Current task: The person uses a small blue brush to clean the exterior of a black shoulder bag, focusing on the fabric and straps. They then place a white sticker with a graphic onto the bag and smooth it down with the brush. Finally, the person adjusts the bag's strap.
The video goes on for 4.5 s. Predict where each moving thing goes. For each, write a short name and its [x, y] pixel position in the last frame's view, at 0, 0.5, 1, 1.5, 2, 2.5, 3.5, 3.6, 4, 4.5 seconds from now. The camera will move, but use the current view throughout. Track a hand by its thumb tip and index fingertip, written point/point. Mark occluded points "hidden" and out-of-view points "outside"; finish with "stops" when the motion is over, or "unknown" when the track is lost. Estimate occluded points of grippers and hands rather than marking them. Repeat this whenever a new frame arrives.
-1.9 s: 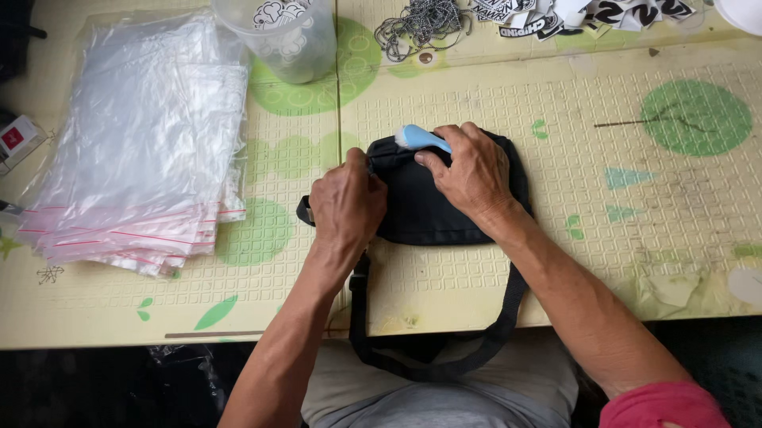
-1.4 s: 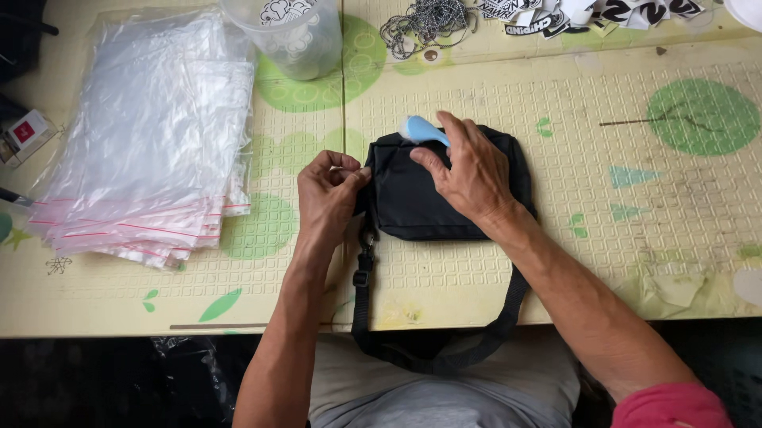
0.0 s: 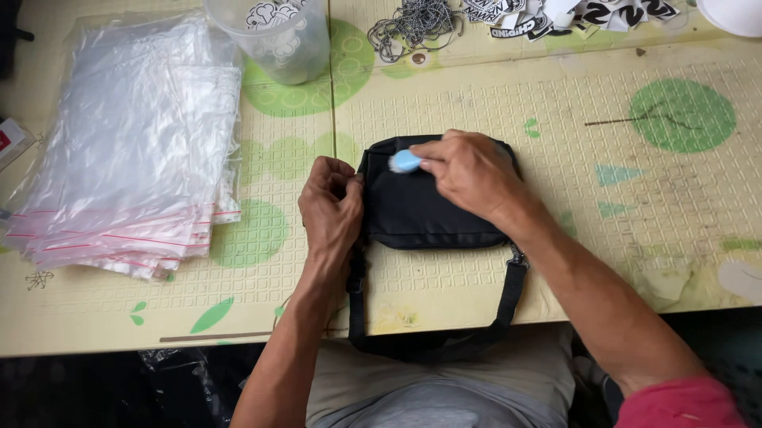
small blue brush: [410, 162] [496, 193] [487, 263] [455, 157] [410, 229] [430, 248] [462, 153] [462, 152] [463, 155] [380, 177]
left hand: [356, 179]/[352, 177] [352, 184]/[367, 176] [354, 184]/[368, 173] [356, 181]/[369, 170] [359, 180]/[371, 168] [361, 184]/[372, 170] [361, 178]/[361, 152] [370, 166]/[365, 145] [398, 198]/[400, 175] [431, 216]/[411, 188]
right hand: [425, 165]/[411, 158] [516, 198]/[495, 189] [512, 257]/[476, 255] [472, 167]/[457, 161] [428, 226]/[404, 221] [444, 242]/[426, 244] [479, 164]/[469, 144] [479, 164]/[470, 145] [482, 169]/[472, 149] [406, 174]/[383, 172]

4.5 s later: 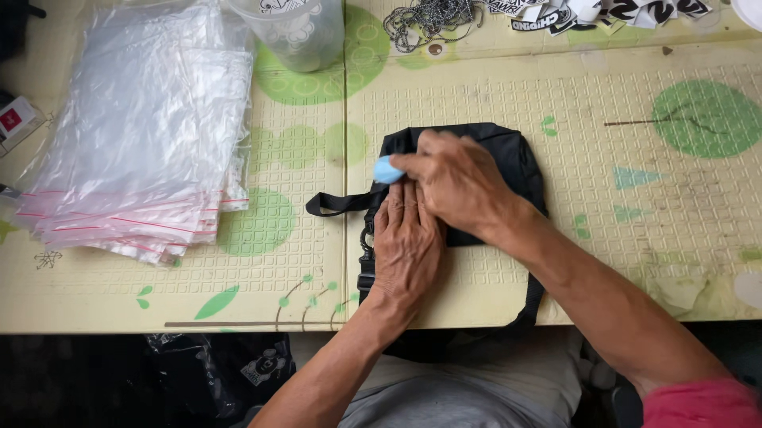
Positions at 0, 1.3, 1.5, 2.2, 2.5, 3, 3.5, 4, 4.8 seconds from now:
small blue brush: [391, 170] [541, 146] [538, 149] [543, 176] [540, 179] [542, 182] [542, 129] [572, 197] [524, 212]
left hand: [441, 212]/[422, 183] [477, 217]/[433, 173] [476, 218]/[434, 173] [506, 159]/[494, 123] [536, 145]/[500, 137] [521, 136]/[499, 135] [501, 143]/[489, 132] [498, 140]/[500, 138] [512, 132]/[506, 134]
right hand: [418, 168]/[394, 165] [558, 159]/[546, 143] [553, 164]/[544, 143] [562, 186]/[547, 173] [554, 195]/[541, 175] [553, 201]/[543, 176] [558, 143]/[544, 121] [607, 215]/[580, 190] [543, 221]/[524, 206]

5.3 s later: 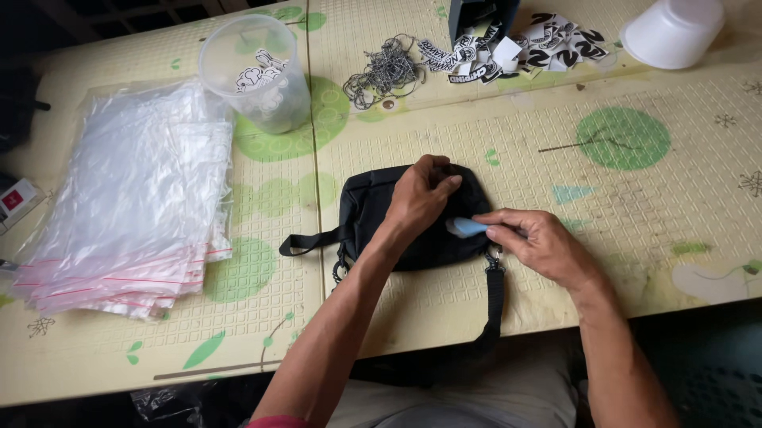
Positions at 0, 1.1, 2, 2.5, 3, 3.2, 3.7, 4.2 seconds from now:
small blue brush: [473, 227] [388, 260] [517, 256] [428, 258] [480, 242] [410, 263] [440, 247] [414, 229]
left hand: [461, 179]/[450, 164] [351, 178]/[366, 169] [407, 241]/[407, 239] [403, 215]/[373, 229] [407, 209]/[380, 226] [405, 204]/[376, 220] [405, 202]/[373, 218] [401, 199]/[392, 228]
right hand: [487, 227]/[470, 221] [404, 266]/[387, 255] [533, 279]/[531, 250] [452, 279]/[438, 258] [494, 267]/[488, 243] [420, 286]/[416, 265] [455, 271]/[450, 252] [431, 252]/[427, 234]

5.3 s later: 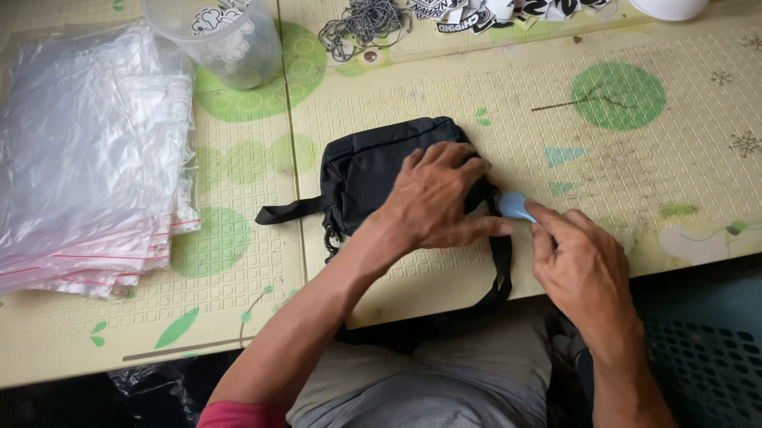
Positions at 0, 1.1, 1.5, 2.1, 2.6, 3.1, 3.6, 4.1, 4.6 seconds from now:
small blue brush: [518, 208] [513, 186] [508, 213] [520, 183] [502, 193] [492, 207] [492, 212] [489, 220] [505, 192]
left hand: [512, 231]/[483, 175] [467, 183]/[484, 173] [468, 183]/[469, 183] [472, 189]/[477, 172] [462, 182]/[487, 176] [469, 184]/[488, 183] [463, 185]/[486, 182] [459, 188]/[485, 184] [467, 189]/[477, 189]
right hand: [537, 229]/[528, 201] [545, 203]/[522, 177] [536, 221]/[515, 210] [540, 196]/[521, 179] [521, 203]/[500, 182] [520, 226]/[495, 208] [512, 227]/[497, 204] [508, 240]/[496, 212] [533, 205]/[510, 195]

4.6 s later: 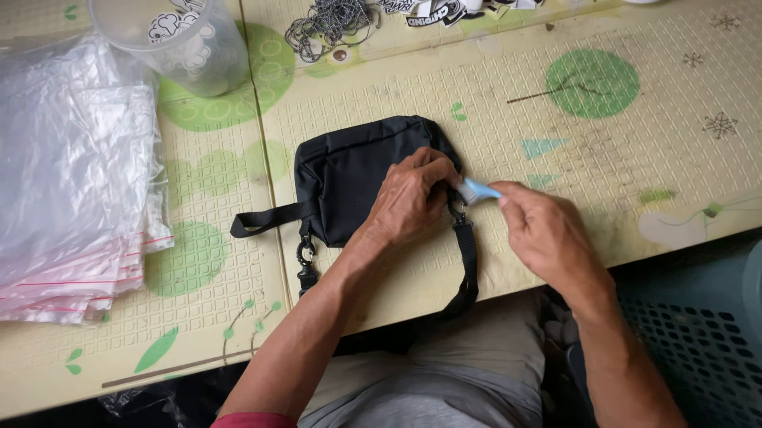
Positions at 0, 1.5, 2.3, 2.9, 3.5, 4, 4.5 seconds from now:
small blue brush: [481, 191] [370, 362] [362, 289] [334, 249] [319, 239] [314, 243] [310, 267]
black shoulder bag with strap: [374, 177] [377, 199] [374, 176] [376, 175] [373, 178] [374, 178] [380, 176]
left hand: [444, 189]/[454, 189] [312, 268]/[308, 218] [318, 243]/[311, 207] [296, 244]/[293, 235] [300, 242]/[317, 231] [296, 244]/[313, 229] [298, 246]/[309, 226]
right hand: [509, 203]/[486, 193] [378, 261]/[350, 250] [383, 290]/[361, 287] [367, 262]/[334, 242] [359, 262]/[325, 240] [337, 263]/[315, 240] [330, 277]/[301, 262]

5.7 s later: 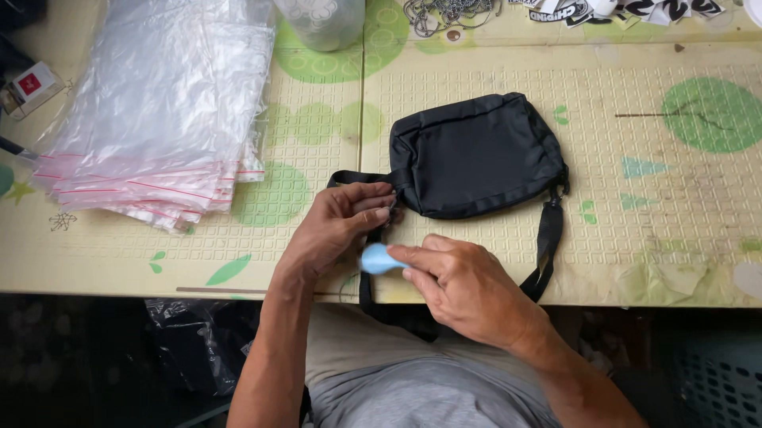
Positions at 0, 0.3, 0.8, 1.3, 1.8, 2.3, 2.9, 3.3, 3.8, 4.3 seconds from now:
small blue brush: [383, 259] [379, 268] [382, 257] [409, 184] [411, 194] [399, 210] [403, 214] [410, 224] [405, 223] [400, 242]
left hand: [389, 215]/[390, 186] [396, 219]/[393, 190] [396, 217]/[391, 189] [408, 224]/[386, 187] [397, 224]/[377, 185] [397, 228]/[379, 187] [409, 233]/[376, 185] [411, 253]/[377, 184] [423, 252]/[381, 182] [433, 281]/[372, 172]
right hand: [407, 268]/[385, 252] [400, 283]/[381, 255] [399, 268]/[385, 246] [428, 203]/[412, 183] [430, 208]/[420, 198] [422, 221]/[406, 206] [424, 223]/[409, 211] [441, 234]/[421, 225] [427, 237]/[412, 225] [418, 258]/[412, 253]

